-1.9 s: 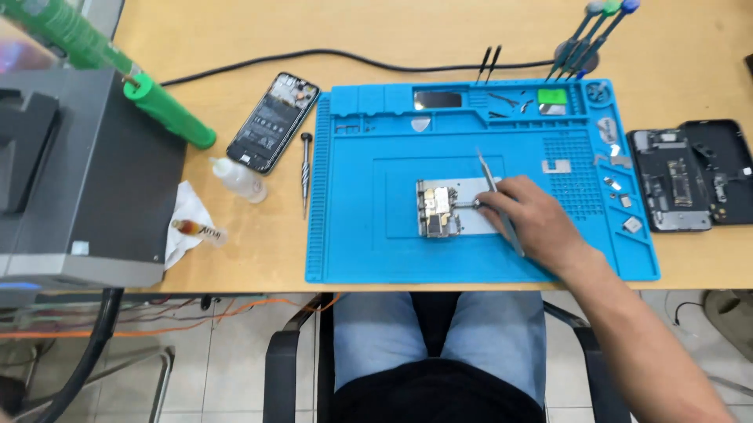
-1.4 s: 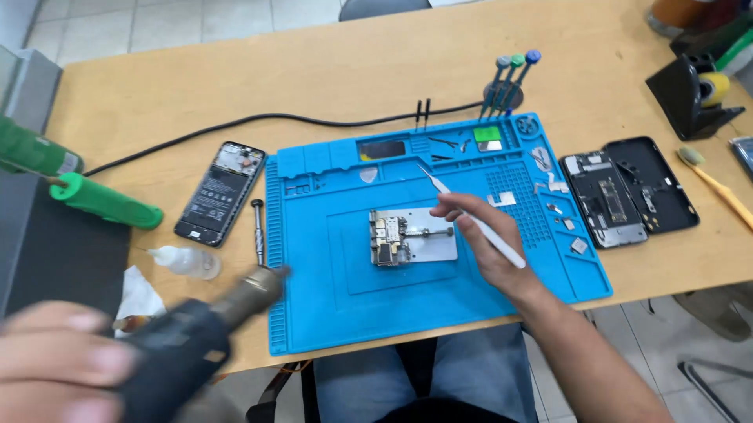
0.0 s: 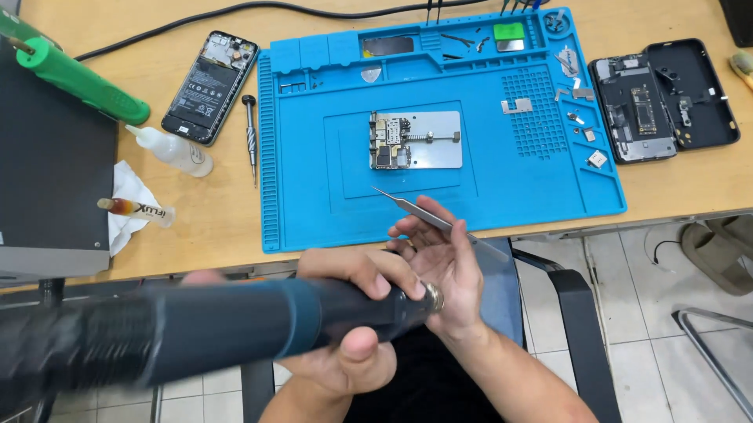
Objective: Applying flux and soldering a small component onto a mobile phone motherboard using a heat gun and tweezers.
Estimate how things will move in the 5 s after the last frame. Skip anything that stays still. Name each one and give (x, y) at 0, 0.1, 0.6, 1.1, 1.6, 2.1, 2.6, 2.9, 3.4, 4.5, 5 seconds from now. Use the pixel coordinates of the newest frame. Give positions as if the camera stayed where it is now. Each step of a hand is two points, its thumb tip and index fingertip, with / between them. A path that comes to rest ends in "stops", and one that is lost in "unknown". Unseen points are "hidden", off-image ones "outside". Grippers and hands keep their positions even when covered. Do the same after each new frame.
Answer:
black and teal hot air gun: (235, 325) (260, 330) (218, 77) outside (252, 61) (274, 30) (278, 50) (282, 40) (285, 42) (291, 33) (279, 49)
long metal tweezers: (441, 223) (443, 213) (458, 139) (493, 75) (475, 123) (471, 124) (467, 119) stops
left hand: (358, 333)/(358, 278) (352, 320)/(349, 264) (281, 99)/(234, 71) (303, 6)/outside (303, 127)/(336, 84) (328, 33)/(334, 52) (343, 80)/(358, 66) (345, 56)/(347, 50) (353, 56)/(355, 51) (357, 60)/(310, 30) (348, 61)/(356, 63)
right hand: (463, 222)/(419, 202) (475, 216)/(431, 195) (432, 162)/(433, 129) (454, 76)/(447, 56) (434, 136)/(431, 131) (428, 142)/(423, 136) (426, 136)/(423, 130) stops

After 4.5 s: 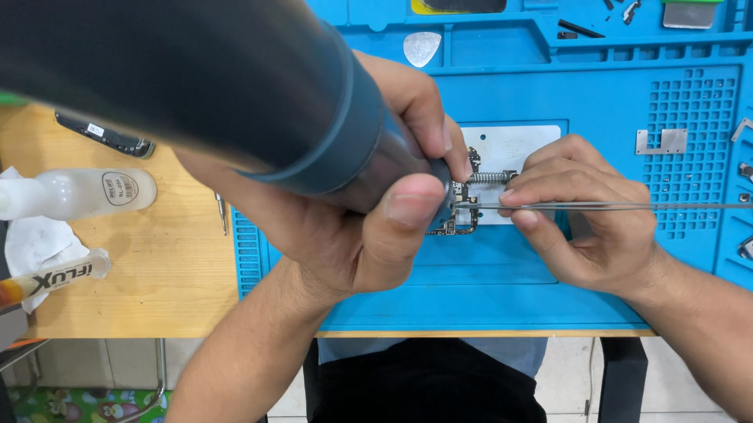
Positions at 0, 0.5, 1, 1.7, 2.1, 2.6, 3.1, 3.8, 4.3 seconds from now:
black and teal hot air gun: (277, 103) (249, 111) (272, 91) (272, 84) (270, 93) (279, 86) (272, 96) (291, 89) (306, 89)
left hand: (455, 188)/(334, 90) (428, 177)/(432, 128) (457, 176)/(383, 85) (418, 156)/(417, 102) (379, 123)/(381, 91) (425, 175)/(421, 129) (427, 162)/(409, 129) (314, 93)/(316, 85) (325, 133)/(325, 122)

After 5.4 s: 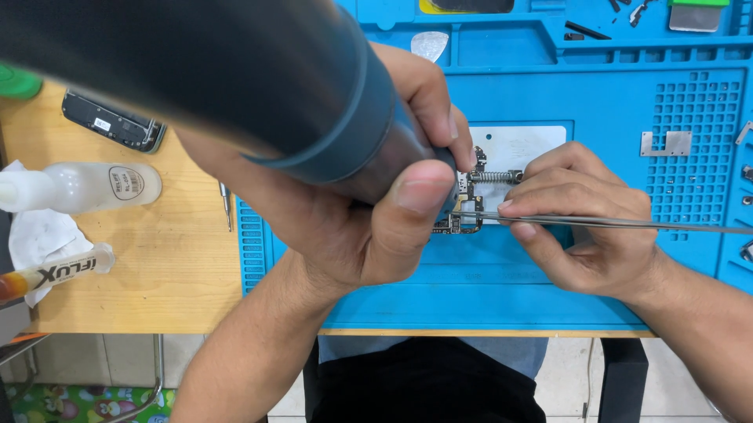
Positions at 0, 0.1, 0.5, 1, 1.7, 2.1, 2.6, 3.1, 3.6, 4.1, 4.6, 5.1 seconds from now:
black and teal hot air gun: (285, 88) (288, 88) (303, 86) (296, 86) (298, 90) (289, 86) (305, 89) (305, 88) (296, 87) (293, 87) (307, 86) (305, 91)

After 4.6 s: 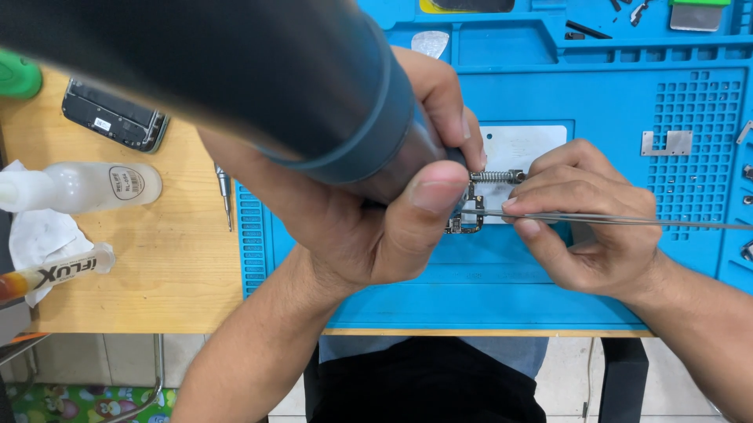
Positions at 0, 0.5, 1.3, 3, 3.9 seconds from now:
black and teal hot air gun: (306, 85) (304, 90) (295, 91) (291, 101) (302, 96)
left hand: (345, 135)/(340, 117) (347, 135)/(340, 117) (349, 136)/(341, 115) (453, 176)/(357, 69) (459, 183)/(308, 69)

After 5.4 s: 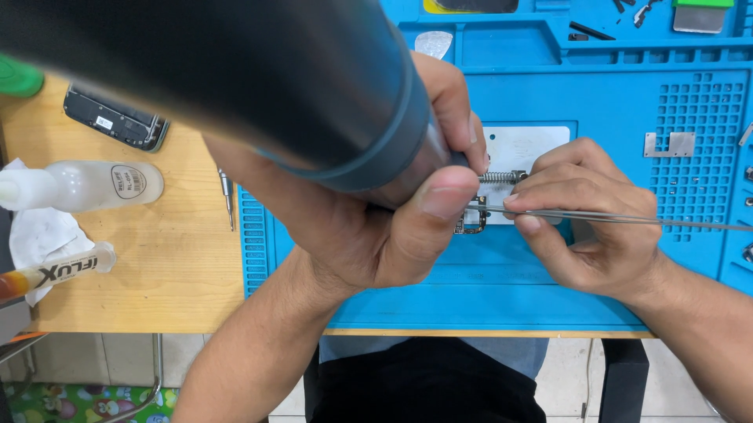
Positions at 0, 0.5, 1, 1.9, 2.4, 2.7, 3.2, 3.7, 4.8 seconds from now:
black and teal hot air gun: (318, 89) (330, 77) (313, 83) (311, 85) (317, 84) (319, 84) (317, 86) (320, 84) (303, 94)
left hand: (469, 178)/(298, 62) (475, 169)/(322, 58) (477, 165)/(338, 60) (471, 161)/(296, 51) (469, 167)/(284, 65) (467, 164)/(278, 65) (467, 163)/(275, 69) (468, 163)/(269, 81) (466, 181)/(379, 70)

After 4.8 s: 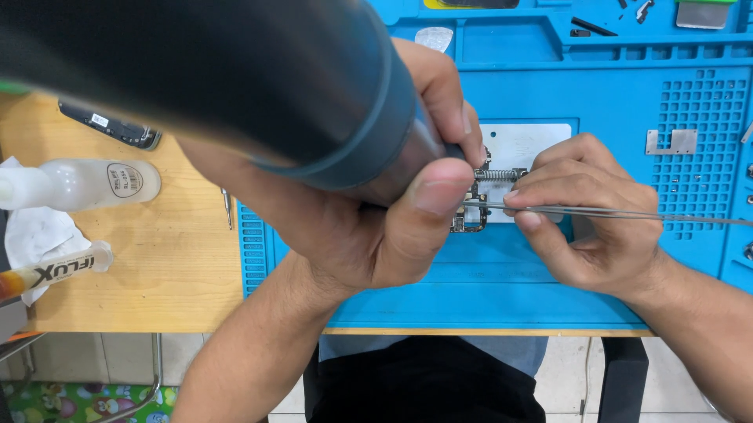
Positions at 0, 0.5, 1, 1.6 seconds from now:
black and teal hot air gun: (302, 92) (288, 113) (295, 106) (296, 107)
left hand: (468, 181)/(380, 67) (451, 210)/(456, 146) (468, 184)/(457, 129) (467, 182)/(441, 117)

